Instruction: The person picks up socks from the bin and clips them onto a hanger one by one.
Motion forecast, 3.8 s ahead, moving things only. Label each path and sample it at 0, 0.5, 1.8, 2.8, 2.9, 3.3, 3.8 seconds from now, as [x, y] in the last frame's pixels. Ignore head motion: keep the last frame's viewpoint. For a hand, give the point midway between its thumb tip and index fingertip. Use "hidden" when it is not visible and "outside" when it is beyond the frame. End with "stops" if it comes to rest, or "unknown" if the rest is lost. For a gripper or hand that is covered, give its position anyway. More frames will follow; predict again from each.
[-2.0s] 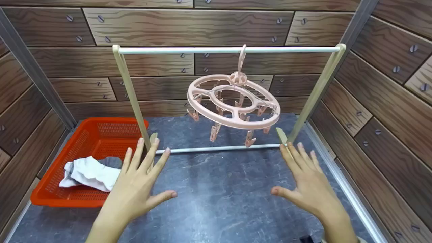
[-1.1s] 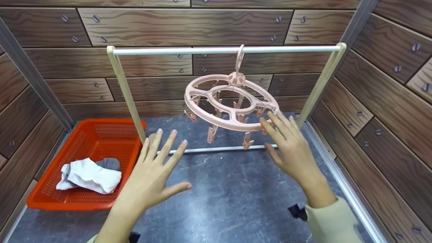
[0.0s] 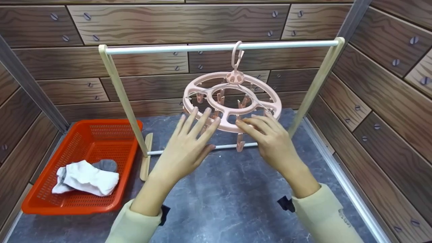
left hand: [223, 136] [230, 131] [231, 128] [230, 130] [229, 130] [201, 134] [144, 147]
right hand: [252, 129] [249, 132] [250, 153] [237, 150] stops

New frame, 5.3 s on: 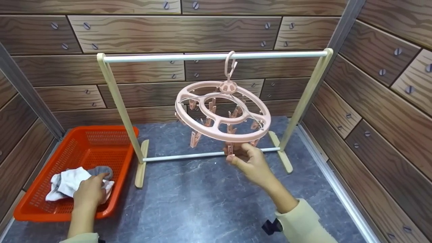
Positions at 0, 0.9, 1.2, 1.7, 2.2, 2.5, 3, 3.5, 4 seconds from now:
white ankle sock: [76, 181] [91, 183] [93, 182] [95, 183] [95, 184] [95, 183] [93, 181] [87, 168] [94, 169]
left hand: [117, 182] [97, 183] [92, 178] [95, 182] [94, 184] [93, 182] [89, 175] [84, 161] [91, 154]

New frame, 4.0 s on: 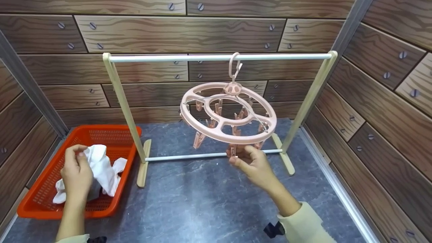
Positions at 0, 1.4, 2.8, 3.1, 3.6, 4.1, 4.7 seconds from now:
white ankle sock: [101, 167] [131, 165] [187, 174] [194, 175] [201, 177] [207, 178] [214, 180]
left hand: [94, 153] [133, 148] [196, 158] [203, 160] [210, 163] [217, 165] [223, 167]

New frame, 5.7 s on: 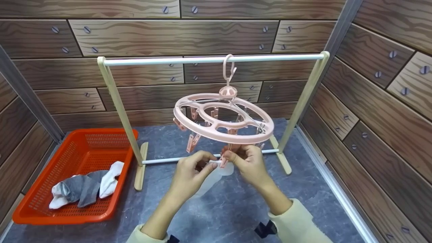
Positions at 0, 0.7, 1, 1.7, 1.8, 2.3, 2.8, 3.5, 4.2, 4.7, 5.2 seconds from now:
left hand: [223, 164] [223, 163] [225, 159] [230, 143] [228, 143] [221, 142] [220, 141] [220, 142] [229, 145] [230, 145] [227, 142]
right hand: [231, 155] [229, 157] [228, 157] [226, 158] [226, 159] [228, 161] [263, 138] [261, 133] [259, 136] [253, 139] [247, 141]

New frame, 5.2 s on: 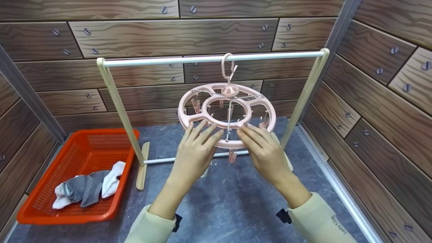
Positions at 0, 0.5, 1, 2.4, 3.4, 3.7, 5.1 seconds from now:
white ankle sock: [112, 180] [112, 180] [112, 180] [112, 180] [112, 180] [112, 180] [117, 167]
left hand: [226, 141] [226, 141] [226, 141] [221, 142] [144, 152] [131, 159] [128, 173]
right hand: [246, 140] [254, 156] [242, 155] [235, 161] stops

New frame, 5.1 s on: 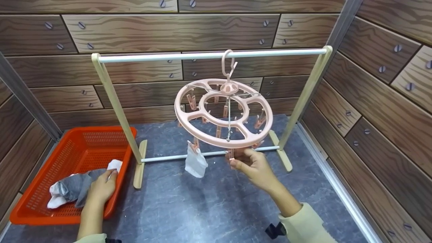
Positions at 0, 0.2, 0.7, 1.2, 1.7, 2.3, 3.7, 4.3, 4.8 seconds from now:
white ankle sock: [113, 169] [113, 169] [112, 170] [103, 168] [105, 162] [112, 172] [129, 169] [153, 175] [170, 174]
left hand: [125, 171] [125, 174] [123, 176] [112, 167] [112, 163] [118, 169] [128, 151] [155, 152] [174, 157]

